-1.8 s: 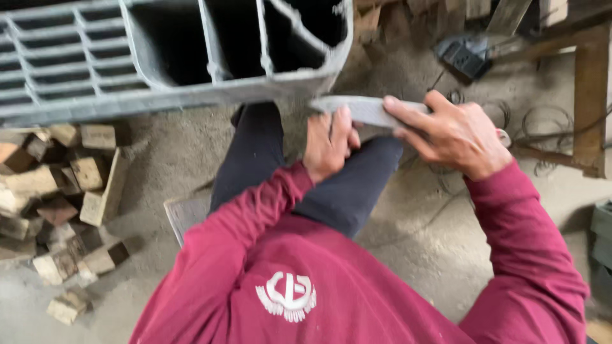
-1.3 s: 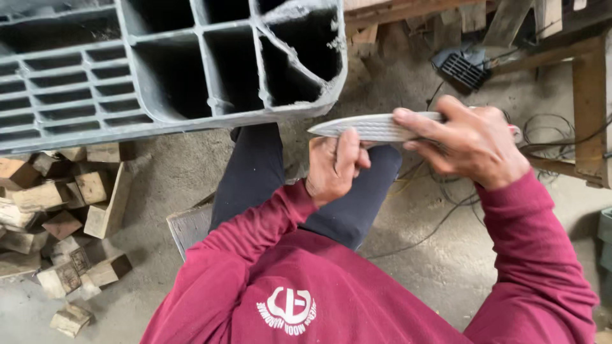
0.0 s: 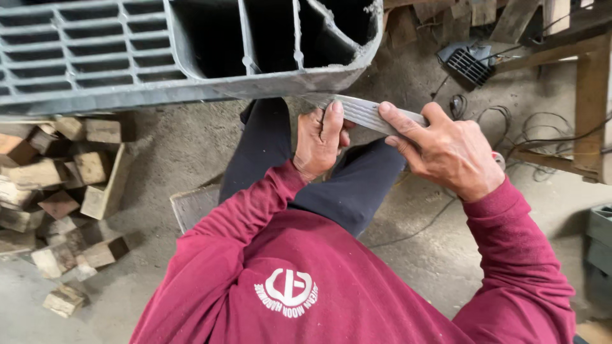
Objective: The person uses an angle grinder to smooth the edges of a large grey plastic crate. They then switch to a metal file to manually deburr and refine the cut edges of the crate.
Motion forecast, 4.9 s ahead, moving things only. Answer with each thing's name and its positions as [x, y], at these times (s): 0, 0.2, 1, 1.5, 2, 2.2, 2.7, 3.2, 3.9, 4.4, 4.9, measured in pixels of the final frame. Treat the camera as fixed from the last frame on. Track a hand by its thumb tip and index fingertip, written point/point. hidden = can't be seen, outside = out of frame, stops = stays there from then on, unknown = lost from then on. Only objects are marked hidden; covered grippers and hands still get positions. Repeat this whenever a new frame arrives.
metal file with red handle: [379, 117] [396, 118] [395, 134] [390, 126] [392, 122] [392, 127] [378, 124] [374, 129] [392, 120] [367, 118] [347, 124]
left hand: [343, 107]/[355, 128] [357, 119]/[361, 144] [365, 117]/[369, 141] [360, 115]/[368, 136] [361, 114]/[366, 137] [358, 116]/[365, 134] [349, 108]/[365, 126] [346, 117]/[351, 133] [371, 122]/[378, 124] [378, 121]/[359, 124] [370, 110]/[364, 99]
right hand: [396, 146]/[390, 107] [408, 152]/[405, 108] [410, 163]/[408, 120] [405, 153]/[406, 110] [408, 150]/[405, 108] [407, 149]/[405, 107] [400, 148]/[396, 108] [389, 151]/[385, 115] [395, 146]/[401, 110] [350, 156]/[344, 137] [341, 138]/[340, 127]

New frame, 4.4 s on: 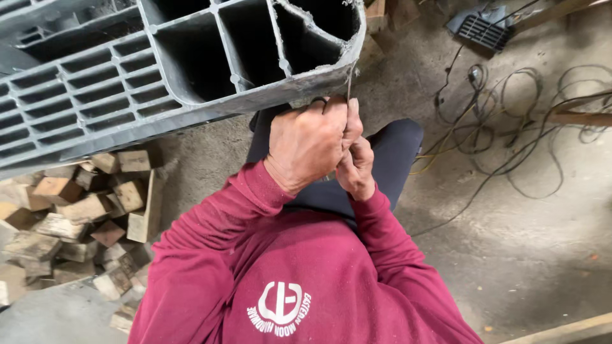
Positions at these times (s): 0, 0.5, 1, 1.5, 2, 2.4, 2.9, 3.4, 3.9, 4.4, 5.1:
metal file with red handle: [348, 110] [329, 119] [334, 131] [318, 129] [328, 124] [320, 118] [326, 120] [368, 108] [377, 118] [410, 107] [400, 97]
left hand: [355, 114]/[338, 120] [343, 105]/[336, 94] [347, 110]/[333, 111] [321, 106]/[313, 103] [345, 102]/[336, 100] [342, 111]/[327, 109] [334, 105]/[328, 110] [342, 100]/[350, 118] [362, 105]/[360, 126] [353, 80]/[397, 41] [376, 81]/outside
right hand: [340, 150]/[332, 130] [329, 132]/[328, 121] [328, 135]/[325, 131] [325, 138]/[328, 107] [339, 132]/[339, 121] [339, 137]/[338, 130] [337, 138]/[341, 103] [387, 132]/[380, 93] [380, 142]/[386, 100] [399, 125]/[388, 107] [403, 104]/[385, 88]

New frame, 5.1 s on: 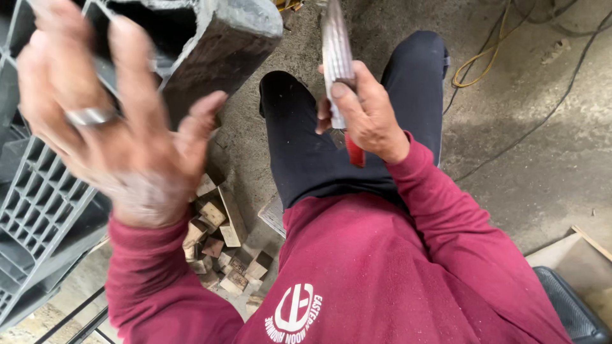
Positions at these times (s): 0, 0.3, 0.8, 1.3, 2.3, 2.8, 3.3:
metal file with red handle: [338, 76] [326, 69] [338, 36] [373, 50] [388, 49] [365, 62] [389, 45]
left hand: [221, 103]/[152, 46] [212, 67]/outside [192, 34]/outside outside outside outside outside
right hand: [338, 85]/[323, 70] [328, 65]/[313, 64] [337, 29]/[327, 33] [377, 39]/[365, 49] [387, 42]/[380, 51] [361, 65]/[359, 69] [389, 46]/[386, 61]

